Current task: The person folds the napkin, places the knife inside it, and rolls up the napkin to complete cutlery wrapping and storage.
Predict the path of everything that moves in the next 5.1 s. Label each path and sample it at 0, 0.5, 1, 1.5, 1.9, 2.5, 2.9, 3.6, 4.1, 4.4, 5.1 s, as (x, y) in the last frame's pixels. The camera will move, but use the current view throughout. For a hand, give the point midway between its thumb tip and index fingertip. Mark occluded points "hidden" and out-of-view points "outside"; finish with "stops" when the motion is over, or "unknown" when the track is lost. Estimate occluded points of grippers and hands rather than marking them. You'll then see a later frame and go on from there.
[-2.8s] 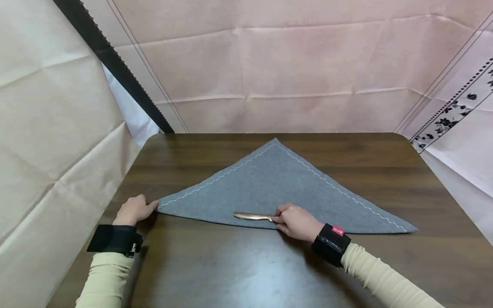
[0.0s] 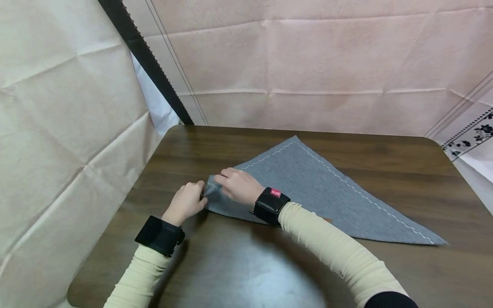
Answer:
gray napkin with white stitching: (296, 188) (298, 187) (297, 186) (302, 184) (300, 183) (296, 183) (301, 183) (309, 191) stops
left hand: (203, 196) (210, 196) (212, 199) (217, 205) (224, 208) (237, 211) (245, 215) (251, 217) (251, 219) (248, 219) (291, 225)
right hand: (218, 185) (227, 189) (233, 182) (255, 182) (272, 183) (298, 186) (321, 191) (342, 219) (341, 230) (343, 232) (344, 239)

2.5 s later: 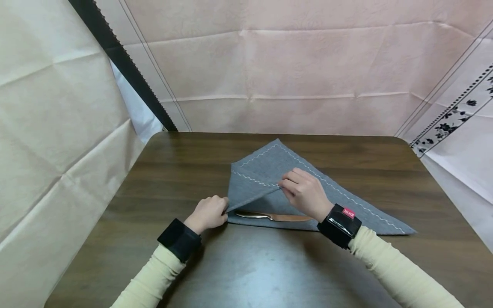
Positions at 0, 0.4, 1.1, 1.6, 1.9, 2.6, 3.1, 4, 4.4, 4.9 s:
gray napkin with white stitching: (277, 183) (281, 183) (290, 190) stops
left hand: (221, 213) (229, 216) (235, 218) (235, 221) (232, 220) (273, 223) (291, 229) (292, 228) (292, 229) (301, 222)
right hand: (278, 185) (299, 189) (320, 215) (321, 225) (322, 227) (323, 235) (343, 233) (405, 232) (401, 221) (373, 201)

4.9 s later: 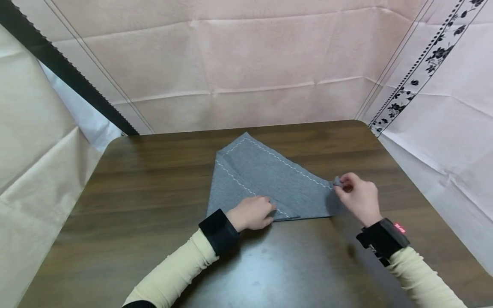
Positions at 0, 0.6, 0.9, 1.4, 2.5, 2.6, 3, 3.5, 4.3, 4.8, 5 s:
gray napkin with white stitching: (260, 181) (254, 180) (253, 179) (257, 180) (249, 183) stops
left hand: (274, 214) (305, 192) (292, 190) (263, 180) (210, 214) (210, 216) (213, 220) (214, 220) (223, 180) unknown
right hand: (338, 186) (309, 196) (306, 197) (300, 199) (283, 214) (284, 218) (281, 209) (273, 165) (268, 181) (267, 197) (269, 187)

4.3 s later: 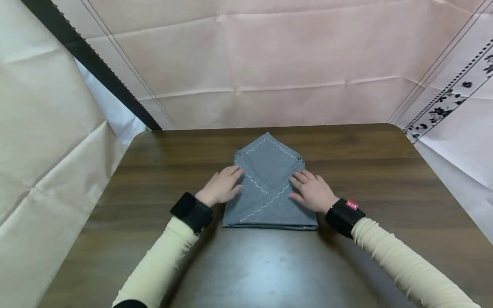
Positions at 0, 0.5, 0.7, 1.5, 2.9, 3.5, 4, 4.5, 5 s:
right hand: (289, 186) (286, 202) (289, 191) (295, 221) (301, 224) (303, 217) (297, 218) (295, 208) (295, 206)

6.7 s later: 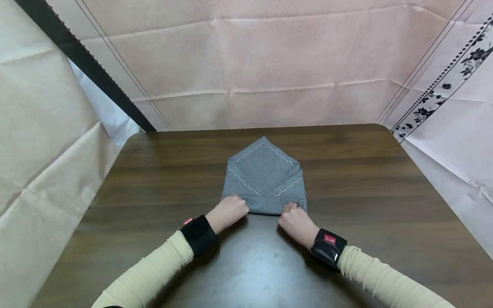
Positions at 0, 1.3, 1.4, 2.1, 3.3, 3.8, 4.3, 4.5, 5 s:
gray napkin with white stitching: (264, 180) (263, 187) (263, 186) (263, 184) (262, 183) (262, 191) (263, 194) (262, 192) (264, 190)
left hand: (237, 210) (235, 203) (235, 202) (232, 196) (235, 202) (228, 209) (224, 198) (224, 195) (225, 189)
right hand: (287, 211) (293, 203) (293, 201) (296, 195) (295, 204) (298, 208) (301, 198) (300, 195) (301, 193)

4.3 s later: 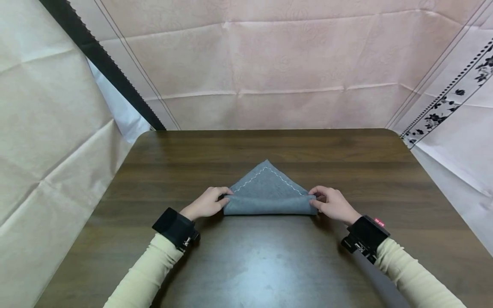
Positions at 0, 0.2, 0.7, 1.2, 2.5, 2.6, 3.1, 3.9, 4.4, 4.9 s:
left hand: (231, 197) (230, 194) (232, 189) (232, 189) (226, 200) (226, 198) (227, 190) (243, 197) stops
right hand: (307, 200) (306, 197) (307, 195) (305, 196) (310, 212) (310, 209) (310, 196) (290, 200) stops

